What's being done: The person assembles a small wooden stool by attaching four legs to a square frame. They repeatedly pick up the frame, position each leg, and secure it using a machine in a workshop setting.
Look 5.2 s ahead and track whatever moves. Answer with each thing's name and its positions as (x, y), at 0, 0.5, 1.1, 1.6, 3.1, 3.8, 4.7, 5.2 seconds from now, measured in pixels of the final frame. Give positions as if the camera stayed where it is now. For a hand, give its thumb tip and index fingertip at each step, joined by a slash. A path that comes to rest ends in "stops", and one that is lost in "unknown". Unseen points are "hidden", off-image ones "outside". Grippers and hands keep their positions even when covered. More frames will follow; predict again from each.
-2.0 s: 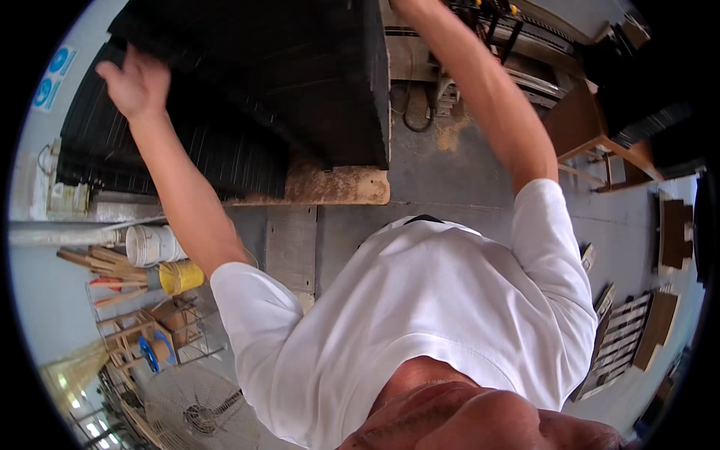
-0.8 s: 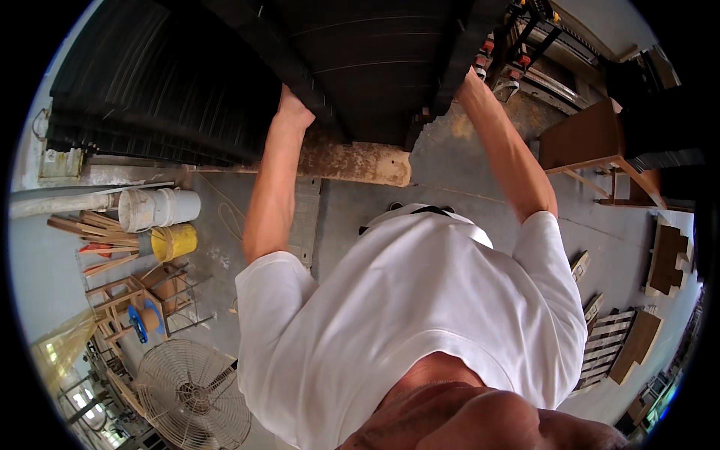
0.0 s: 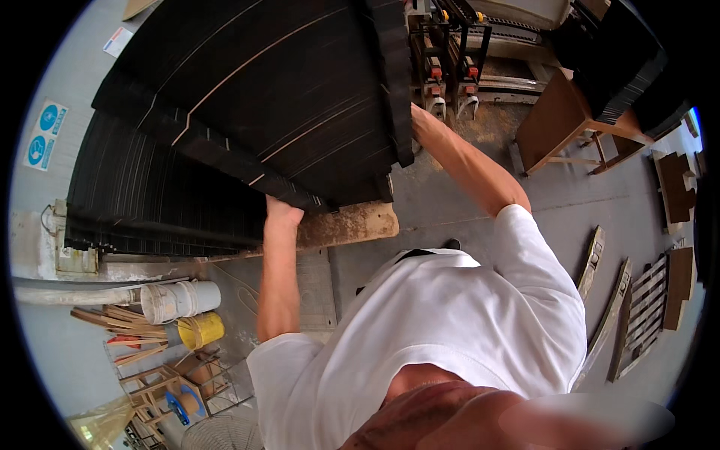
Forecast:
tall stack of black-edged wooden frames: (281, 101) (421, 80) (649, 200) (680, 200) (656, 99) stops
left hand: (271, 163)/(288, 146) (328, 136)/(345, 129) (552, 174)/(554, 175) (631, 157)/(631, 163) (609, 89)/(607, 93) (603, 80)/(601, 85) (604, 70)/(603, 75) (603, 70)/(604, 76)
right hand: (405, 70)/(377, 81) (526, 111)/(491, 101) (633, 234)/(619, 214) (663, 230)/(653, 214) (650, 141)/(641, 133) (647, 133)/(637, 128) (649, 131)/(639, 128) (650, 134)/(639, 136)

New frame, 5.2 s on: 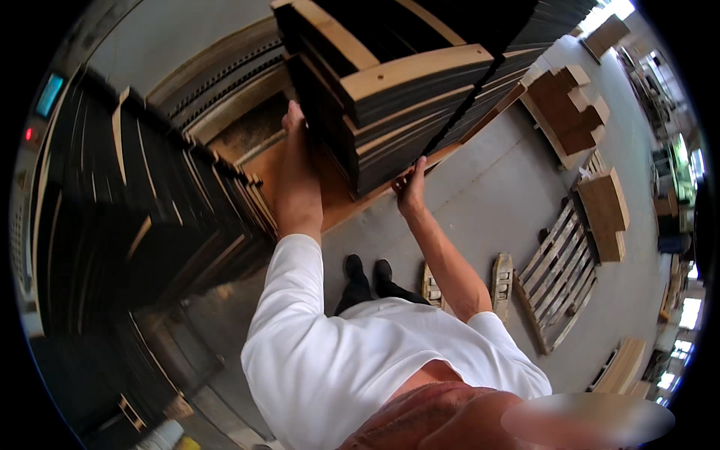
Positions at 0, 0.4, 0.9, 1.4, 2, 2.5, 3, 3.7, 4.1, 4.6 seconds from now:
tall stack of black-edged wooden frames: (377, 101) (366, 121) stops
shorter stack of black-edged wooden frames: (138, 411) (138, 411) (138, 411) (138, 411) (138, 407) (143, 402) (167, 415) (223, 439) (272, 438) (374, 410)
left hand: (296, 100)/(307, 103) (329, 231)/(338, 235) (265, 394)/(272, 388) (243, 428)/(248, 418) (157, 403)/(163, 396) (162, 399)/(169, 392) (163, 397)/(169, 390) (195, 387)/(206, 377) (229, 370)/(248, 355) (273, 361)/(305, 333)
right hand: (425, 160)/(409, 164) (376, 250)/(376, 262) (252, 323)/(269, 318) (195, 370)/(206, 368) (156, 371)/(161, 364) (179, 368)/(186, 363) unknown

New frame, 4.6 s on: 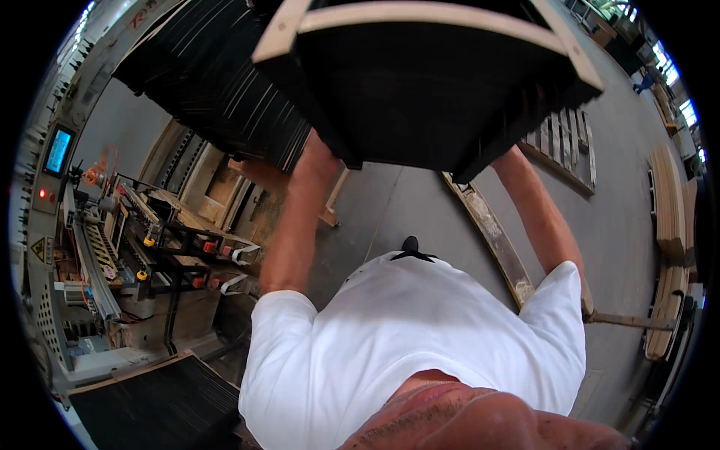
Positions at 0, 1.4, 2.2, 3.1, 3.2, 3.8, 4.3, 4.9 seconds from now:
shorter stack of black-edged wooden frames: (422, 79) outside outside outside outside outside outside outside
left hand: (333, 95)/(347, 94) outside outside outside outside outside outside outside

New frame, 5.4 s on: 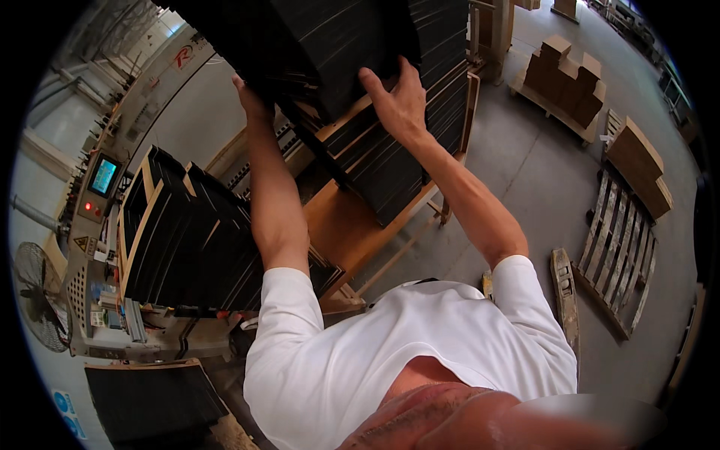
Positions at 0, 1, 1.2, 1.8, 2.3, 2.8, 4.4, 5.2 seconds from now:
shorter stack of black-edged wooden frames: (309, 51) (319, 73) (299, 42) (313, 49) (319, 39) (316, 104) hidden hidden
rectangular wooden frame: hidden hidden hidden hidden hidden hidden (145, 267) (163, 283)
left hand: (228, 74)/(241, 60) (225, 88)/(254, 87) (231, 82)/(256, 83) (218, 55)/(233, 50) (234, 51)/(230, 51) (351, 299)/(355, 292) (165, 291)/(168, 289) (174, 288)/(178, 286)
right hand: (352, 79)/(393, 62) (375, 75)/(404, 66) (378, 71)/(402, 63) (387, 1)/(387, 15) (402, 1)/(398, 17) (399, 181)/(394, 169) unknown

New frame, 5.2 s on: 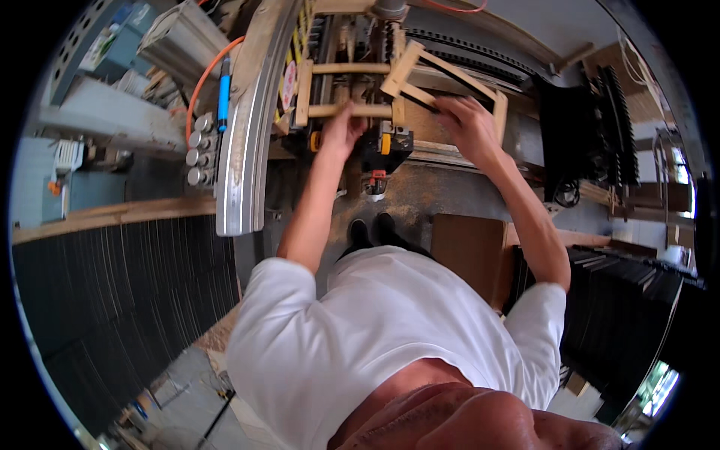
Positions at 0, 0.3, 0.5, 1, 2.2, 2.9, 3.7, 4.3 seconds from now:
rectangular wooden frame: (351, 90) (329, 211) (306, 249) (303, 264) (302, 299) (240, 357) (225, 321) (229, 333)
rectangular wooden frame: (447, 92) (357, 56) (346, 49) (346, 38) (343, 23) hidden hidden (378, 221)
left hand: (343, 103)/(348, 105) (320, 231)/(327, 229) (307, 270)/(313, 267) (308, 278)/(310, 276) (311, 307)/(312, 307) (247, 354)/(249, 352) (232, 321)/(234, 322) (293, 277)/(293, 273)
right hand: (440, 116)/(435, 101) (352, 76)/(344, 68) (343, 70)/(333, 63) (342, 51)/(337, 45) (340, 51)/(340, 45) (307, 137)/(308, 128) (366, 274)/(366, 269) (621, 348)/(634, 349)

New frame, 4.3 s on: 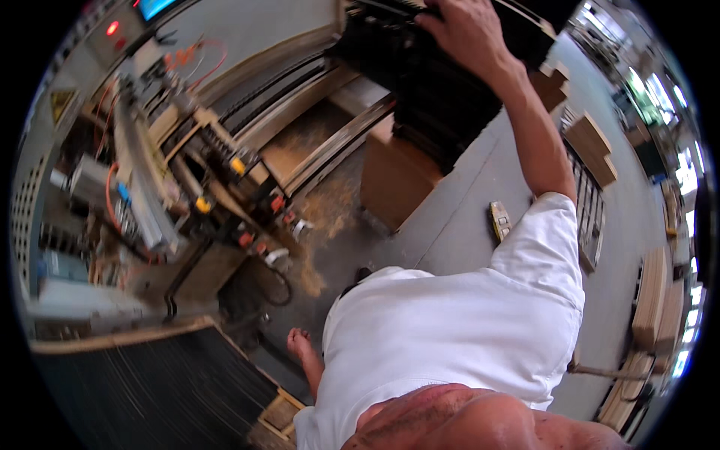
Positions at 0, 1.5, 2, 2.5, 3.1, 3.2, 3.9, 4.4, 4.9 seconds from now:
rectangular wooden frame: (191, 141) (156, 129) (221, 207) (253, 264) (300, 322) (307, 329) (301, 427) (278, 422) (271, 432)
rectangular wooden frame: (484, 11) (226, 113) (187, 144) (179, 137) (176, 132) (177, 140) hidden hidden hidden
left hand: (296, 328)/(295, 325) (207, 162)/(212, 160) (263, 254)/(267, 251) (286, 293)/(290, 292) (325, 335)/(327, 334) (330, 339)/(331, 339) (320, 426)/(320, 422) (296, 412)/(301, 413) (304, 393)/(297, 399)
right hand: (426, 19)/(430, 5) (242, 125)/(235, 123) (197, 152)/(190, 154) (190, 145)/(183, 147) (189, 144)/(182, 145) (189, 145)/(183, 145) (205, 225)/(201, 225) (327, 254)/(328, 252) (333, 265)/(336, 264)

